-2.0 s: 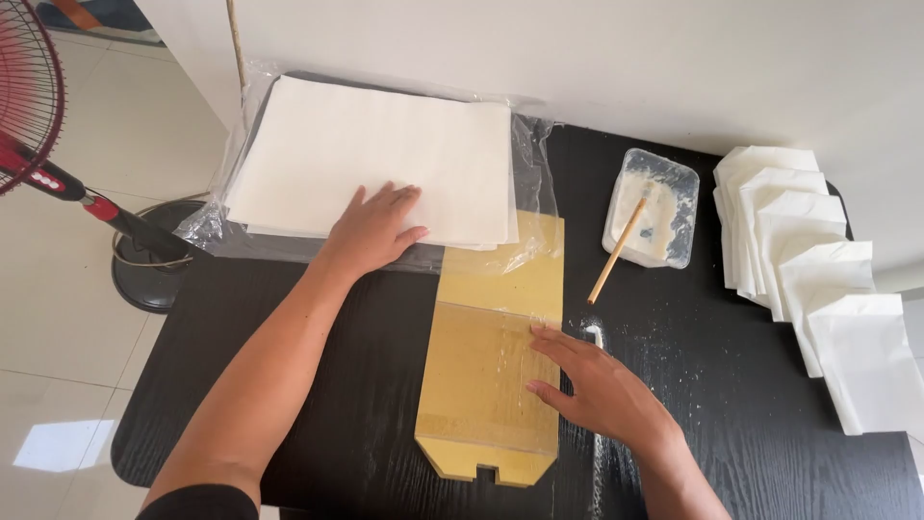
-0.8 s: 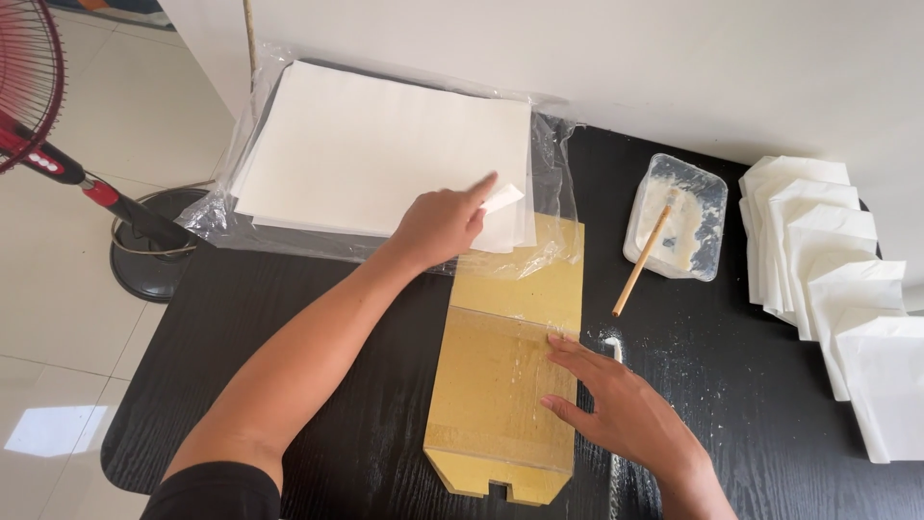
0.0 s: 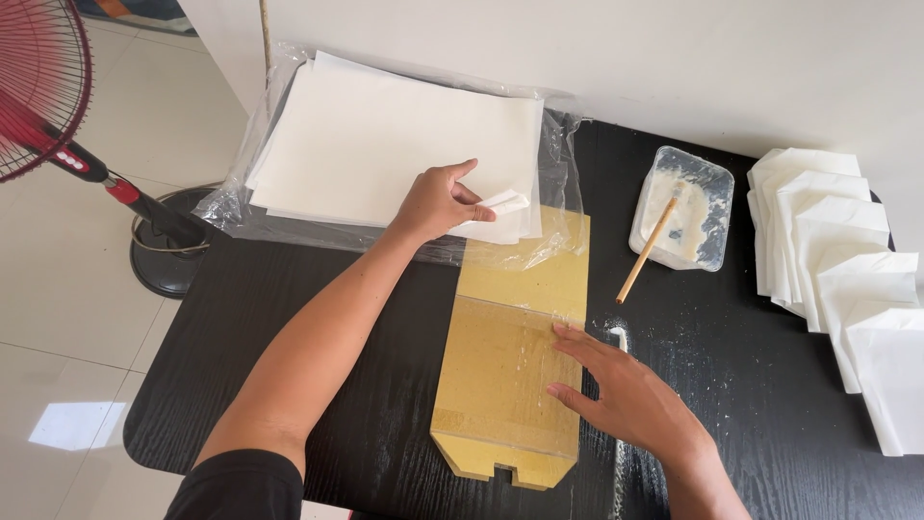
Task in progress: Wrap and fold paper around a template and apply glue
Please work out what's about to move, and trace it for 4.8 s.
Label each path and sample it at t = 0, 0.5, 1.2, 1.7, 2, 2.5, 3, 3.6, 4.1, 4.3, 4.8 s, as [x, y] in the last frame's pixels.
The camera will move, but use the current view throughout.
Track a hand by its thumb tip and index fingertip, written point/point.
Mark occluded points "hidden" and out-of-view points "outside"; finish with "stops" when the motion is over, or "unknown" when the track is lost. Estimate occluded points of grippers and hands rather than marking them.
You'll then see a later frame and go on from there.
white paper sheet: [397, 144] [398, 144] [411, 245] [457, 415] [440, 391] [377, 427] [381, 451] [444, 450] [465, 426] stops
yellow cardboard template: [515, 342] [515, 342] [515, 342] [515, 342] [515, 342] [541, 364] [560, 375] [577, 364] [554, 376] [550, 380] [544, 379]
left hand: [496, 217]/[474, 160] [498, 214]/[478, 161] [473, 277]/[486, 256] [466, 465]/[458, 407] [427, 459]/[390, 365] [363, 463]/[338, 332] [394, 500]/[374, 385] [457, 475]/[457, 382] [457, 486]/[431, 372] [462, 481]/[442, 371] [467, 480]/[442, 367]
right hand: [551, 386]/[551, 342] [553, 385]/[552, 341] [560, 400]/[561, 343] [527, 503]/[534, 408] outside/[520, 442] [563, 469]/[568, 440] [595, 457]/[596, 461] [629, 427]/[628, 424] [570, 480]/[572, 478] [565, 491]/[568, 488] [562, 491]/[563, 491]

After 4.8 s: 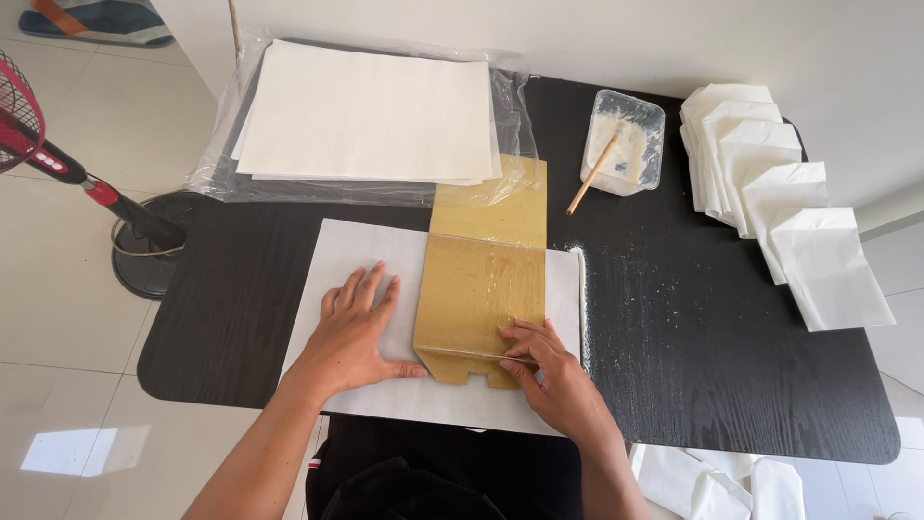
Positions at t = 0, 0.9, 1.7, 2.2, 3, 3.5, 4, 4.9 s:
left hand: [427, 375]/[397, 281] [427, 379]/[397, 276] [433, 379]/[398, 279] [425, 372]/[395, 272] [446, 369]/[428, 299] [448, 368]/[430, 299] [352, 412]/[340, 316] [311, 360]/[304, 274]
right hand: [507, 365]/[509, 365] [508, 354]/[517, 360] [503, 355]/[510, 356] [491, 367]/[501, 367] stops

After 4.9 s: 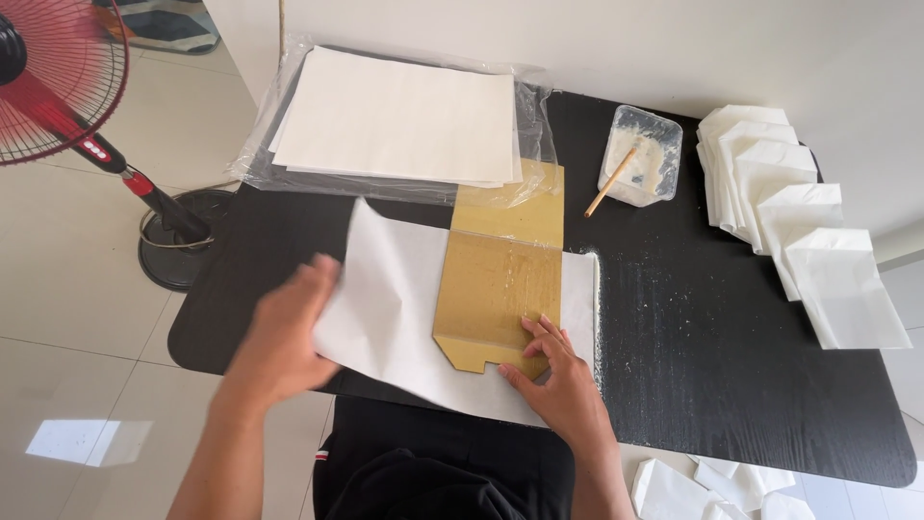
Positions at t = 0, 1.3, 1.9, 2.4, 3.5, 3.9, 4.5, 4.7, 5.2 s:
white paper sheet: [440, 318] [496, 322] [492, 322] [489, 324] [477, 336] stops
yellow cardboard template: [501, 267] [512, 224] [510, 224] [504, 224] [493, 230] stops
left hand: [335, 348]/[335, 265] [481, 364]/[504, 255] [502, 347]/[499, 262] [506, 349]/[498, 263] [490, 372]/[490, 276] [490, 376]/[487, 277] [508, 343]/[500, 278] [508, 346]/[513, 275] [536, 332]/[524, 263]
right hand: [502, 369]/[524, 366] [520, 351]/[542, 318] [517, 355]/[552, 306] [515, 360]/[563, 295] [556, 306]/[568, 267] [541, 295]/[560, 252] [550, 286]/[567, 248] [538, 284]/[550, 247] [543, 280]/[545, 249]

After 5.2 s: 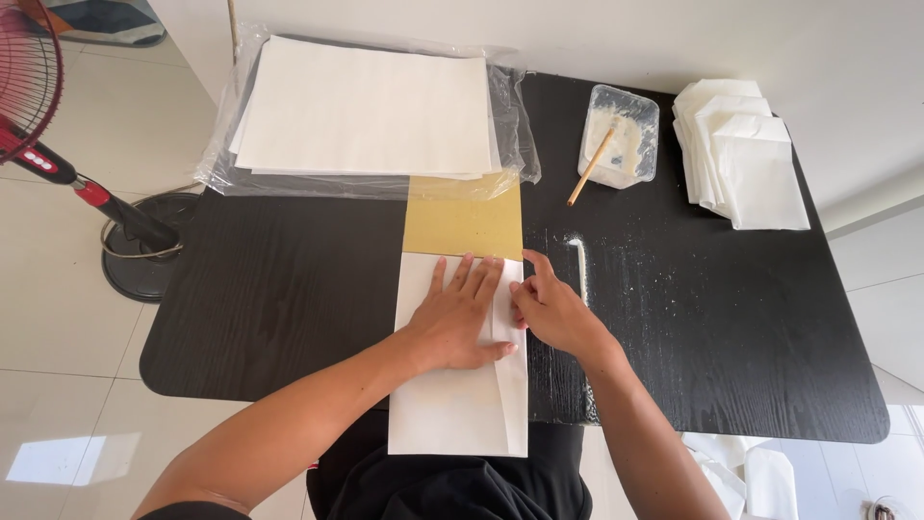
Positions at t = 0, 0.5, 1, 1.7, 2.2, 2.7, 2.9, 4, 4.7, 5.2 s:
white paper sheet: [459, 354] [461, 338] [462, 301] [463, 288] [460, 308] [461, 289] [459, 291] [463, 291] [470, 333] [475, 345]
yellow cardboard template: [463, 241] [460, 226] [465, 202] [468, 191] [460, 201] [459, 193] [461, 193] [461, 193] [473, 221] [467, 219]
left hand: [517, 347]/[501, 272] [511, 336]/[500, 267] [511, 304]/[503, 238] [515, 295]/[503, 223] [509, 309]/[499, 239] [492, 256]/[496, 220] [487, 260]/[496, 222] [483, 260]/[498, 217] [500, 303]/[513, 264] [509, 316]/[530, 282]
right hand: [522, 290]/[522, 255] [518, 320]/[513, 289] [516, 358]/[523, 309] [519, 317]/[520, 293] [516, 257]/[516, 234] [513, 338]/[515, 286] [477, 381]/[464, 345] [423, 439]/[409, 394] [555, 326]/[601, 274] [606, 216]/[630, 170]

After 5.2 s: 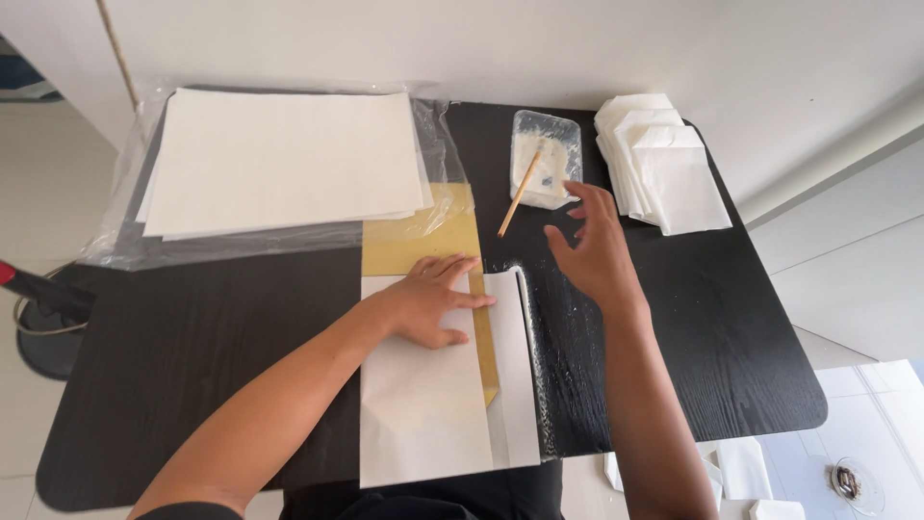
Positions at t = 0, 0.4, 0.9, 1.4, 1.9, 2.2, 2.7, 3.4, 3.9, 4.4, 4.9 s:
wooden glue brush: [521, 189] [519, 184] [581, 153] [615, 185] [623, 187] [643, 188] [673, 190] [664, 192] [684, 188] [641, 189] [718, 181]
left hand: [470, 341]/[488, 304] [479, 335]/[487, 303] [479, 335]/[491, 306] [486, 355]/[497, 301] [485, 354]/[497, 299] [486, 354]/[497, 299] [486, 354]/[496, 301] [485, 355]/[497, 300] [485, 355]/[497, 300] [487, 353]/[498, 298] [483, 345]/[502, 304]
right hand: [551, 231]/[567, 185] [516, 215]/[508, 173] [571, 152]/[562, 149] [611, 182]/[624, 163] [620, 185]/[629, 161] [639, 182]/[647, 157] [670, 182]/[676, 159] [660, 184]/[663, 170] [684, 179]/[686, 171] [634, 178]/[637, 182] [687, 170]/[690, 159]

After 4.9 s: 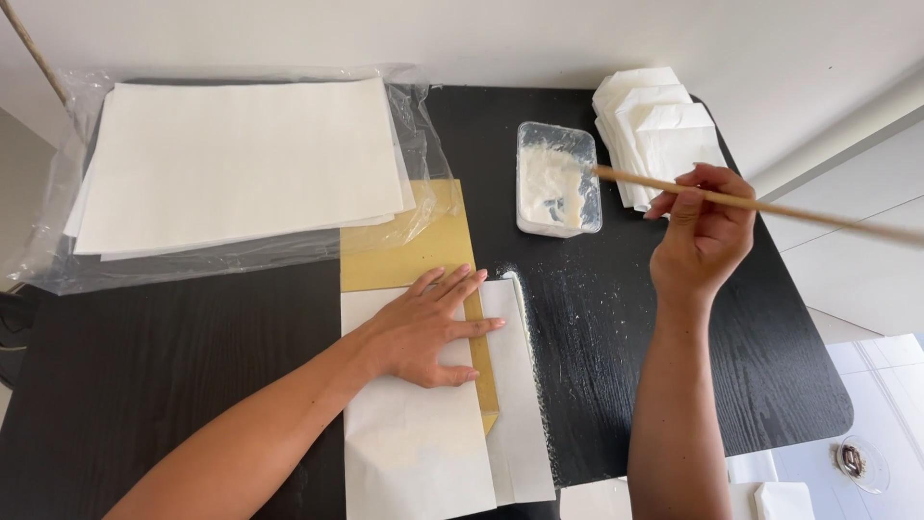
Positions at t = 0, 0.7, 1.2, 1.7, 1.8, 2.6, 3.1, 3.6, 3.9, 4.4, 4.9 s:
wooden glue brush: [736, 201] [598, 199] [625, 204] [600, 204] [602, 202] [598, 207] [623, 201] [604, 202] [612, 207] [622, 263] [626, 319]
left hand: [475, 382]/[495, 330] [481, 396]/[495, 328] [487, 386]/[494, 328] [488, 391]/[495, 327] [487, 395]/[494, 328] [482, 398]/[497, 327] [478, 391]/[496, 339] [479, 391]/[497, 338] [481, 394]/[497, 339] [476, 386]/[499, 359] [473, 384]/[496, 373]
right hand: [700, 187]/[704, 173] [569, 218]/[560, 206] [584, 219]/[587, 220] [561, 230]/[570, 232] [560, 228]/[569, 229] [561, 234]/[565, 239] [578, 219]/[581, 225] [557, 225]/[564, 228] [562, 224]/[570, 228] [566, 267]/[567, 273] [579, 323]/[574, 326]

